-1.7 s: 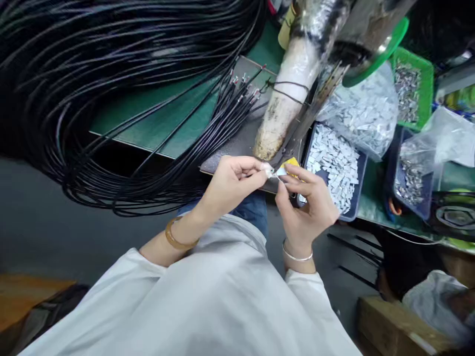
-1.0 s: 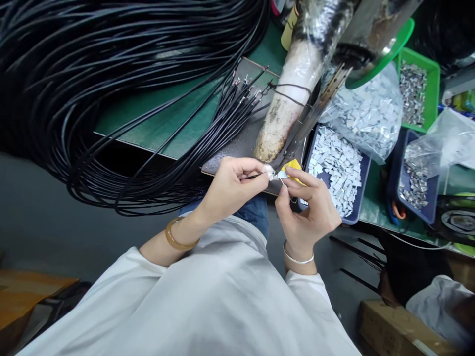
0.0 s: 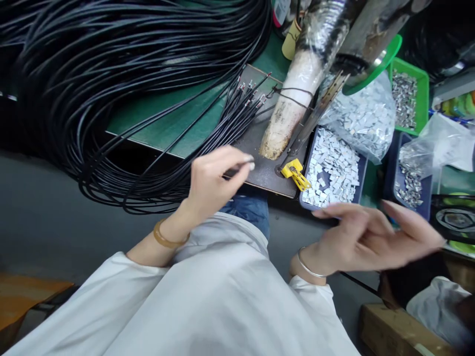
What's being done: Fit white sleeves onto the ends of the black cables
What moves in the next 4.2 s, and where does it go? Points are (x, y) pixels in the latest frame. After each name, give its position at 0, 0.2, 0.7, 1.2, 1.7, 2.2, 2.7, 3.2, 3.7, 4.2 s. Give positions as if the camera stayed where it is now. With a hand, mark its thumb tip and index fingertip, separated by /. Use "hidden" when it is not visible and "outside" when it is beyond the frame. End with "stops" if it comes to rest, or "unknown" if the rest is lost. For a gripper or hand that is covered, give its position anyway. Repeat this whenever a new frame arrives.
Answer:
black cable: hidden (228, 137) (137, 89) (267, 195) (256, 191) (259, 192) (258, 193) (257, 199) (257, 190) (254, 183)
small white sleeve: hidden hidden (321, 179) (333, 180) (281, 183) (279, 188) (277, 189) (283, 183) stops
left hand: (251, 168)/(254, 164) (237, 142)/(239, 135) (164, 121)/(155, 124) (283, 203)/(281, 197) (281, 195)/(277, 196) (286, 203)/(274, 203) (284, 203)/(271, 205) (279, 204)/(279, 203) (279, 193)/(279, 196) (277, 185)/(277, 188)
right hand: (342, 202)/(354, 195) (310, 196)/(315, 200) (324, 184)/(326, 189) (336, 179)/(338, 185) (284, 191)/(281, 190) (281, 195)/(279, 193) (281, 198)/(276, 196) (283, 193)/(282, 192) (293, 190)/(290, 189) (287, 194)/(289, 193)

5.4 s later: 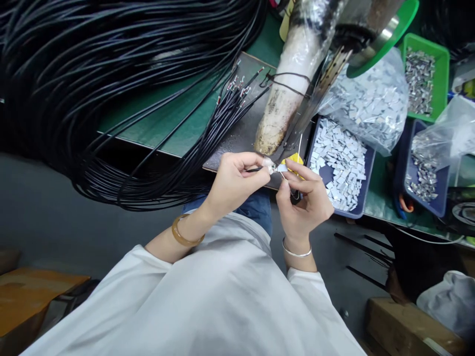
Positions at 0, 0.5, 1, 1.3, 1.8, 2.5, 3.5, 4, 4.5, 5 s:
black cable: hidden hidden hidden hidden hidden hidden (206, 124) (260, 243) (249, 186) (253, 188)
small white sleeve: hidden hidden hidden hidden hidden hidden hidden (336, 167) (336, 180) (277, 176)
left hand: (272, 170)/(274, 174) (271, 170)/(273, 175) (269, 173)/(275, 175) (268, 173)/(271, 181) (268, 175)/(275, 176) (268, 169)/(274, 171) (221, 123)/(213, 117) (256, 247)/(286, 225) (271, 188)/(264, 185) (278, 190)/(276, 190)

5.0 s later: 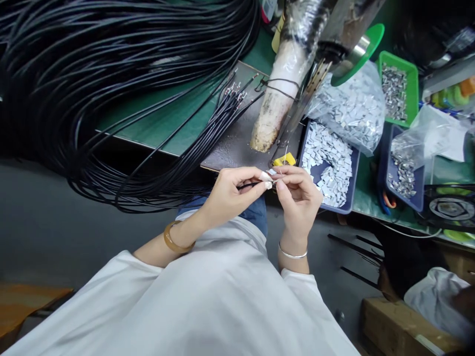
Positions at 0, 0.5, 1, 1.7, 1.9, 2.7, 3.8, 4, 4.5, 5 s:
black cable: (250, 184) (248, 181) (248, 173) (249, 167) (248, 168) (248, 170) (248, 172) (251, 178) (245, 181) (245, 175)
small white sleeve: (272, 172) (271, 178) (272, 170) (278, 163) (277, 164) (275, 168) (274, 168) (276, 175) (273, 181) (270, 172)
left hand: (273, 185)/(271, 186) (270, 181)/(268, 183) (270, 173)/(270, 178) (267, 166)/(270, 168) (266, 168)/(271, 170) (263, 172)/(272, 172) (266, 171)/(268, 176) (267, 180)/(269, 184) (268, 183)/(271, 184) (266, 174)/(267, 177)
right hand: (276, 181)/(275, 183) (279, 188)/(280, 185) (275, 184)/(278, 186) (274, 178)/(275, 177) (275, 179)/(275, 177) (276, 177)/(277, 176) (275, 178)/(276, 176) (282, 175)/(283, 171) (279, 177)/(279, 177) (273, 179)/(272, 179)

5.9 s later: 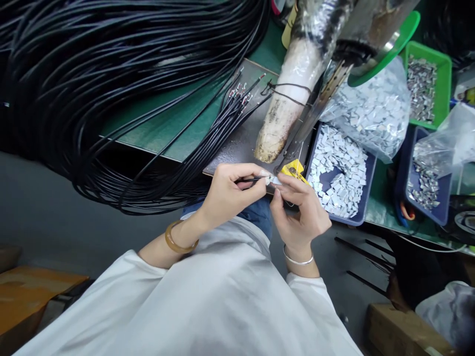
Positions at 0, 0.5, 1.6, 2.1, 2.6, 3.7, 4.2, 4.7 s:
black cable: (250, 180) (244, 211) hidden hidden hidden hidden hidden hidden
black cable: hidden hidden (140, 125) (249, 194) (252, 189) (252, 194) (247, 187) (247, 183)
small white sleeve: (275, 181) (259, 215) hidden hidden hidden hidden hidden hidden
small white sleeve: hidden hidden (327, 180) (336, 177) (278, 182) (273, 185) (276, 188) (275, 180)
left hand: (267, 181)/(273, 183) (248, 213)/(251, 221) (161, 141)/(163, 139) (265, 195)/(274, 187) (283, 203)/(270, 195) (270, 198)/(270, 202) (269, 190)/(266, 194) (272, 186)/(271, 189)
right hand: (274, 191)/(274, 193) (358, 226)/(382, 211) (331, 181)/(332, 184) (338, 179)/(338, 186) (282, 191)/(279, 190) (275, 197)/(272, 196) (281, 204)/(283, 202) (276, 197)/(279, 197)

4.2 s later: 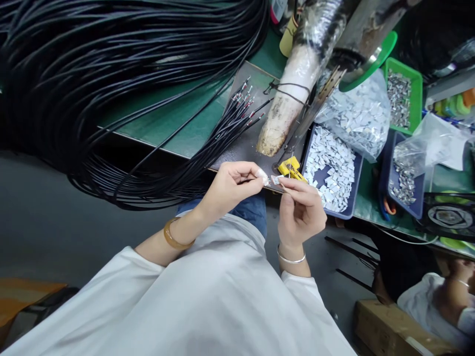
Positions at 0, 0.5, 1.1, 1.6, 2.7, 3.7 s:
black cable: (249, 180) (250, 176) (253, 170) (254, 172) (252, 170) (254, 175)
small white sleeve: (277, 180) (275, 174) (278, 170) (281, 170) (281, 168) (282, 175)
left hand: (271, 182)/(267, 186) (273, 179)/(272, 182) (274, 170)/(269, 178) (273, 170)/(272, 178) (271, 170)/(274, 176) (273, 177)/(271, 185)
right hand: (281, 196)/(284, 192) (276, 190)/(279, 189) (278, 186)/(281, 187) (274, 187)/(278, 186) (278, 182)/(279, 181) (278, 184)/(283, 184)

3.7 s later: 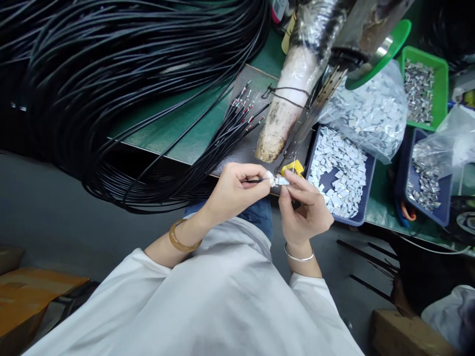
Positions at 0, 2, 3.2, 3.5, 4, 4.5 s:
black cable: hidden (145, 64) (263, 199) (256, 189) (258, 196) (256, 197)
small white sleeve: hidden hidden (338, 185) (288, 189) (274, 186) (273, 187)
left hand: (273, 184)/(272, 191) (177, 103)/(161, 76) (282, 209)/(288, 203) (271, 194)/(268, 188) (288, 203)/(268, 216) (285, 204)/(269, 215)
right hand: (280, 190)/(284, 191) (340, 181)/(341, 185) (348, 185)/(354, 195) (295, 193)/(298, 199) (280, 195)/(276, 194) (279, 197)/(276, 196)

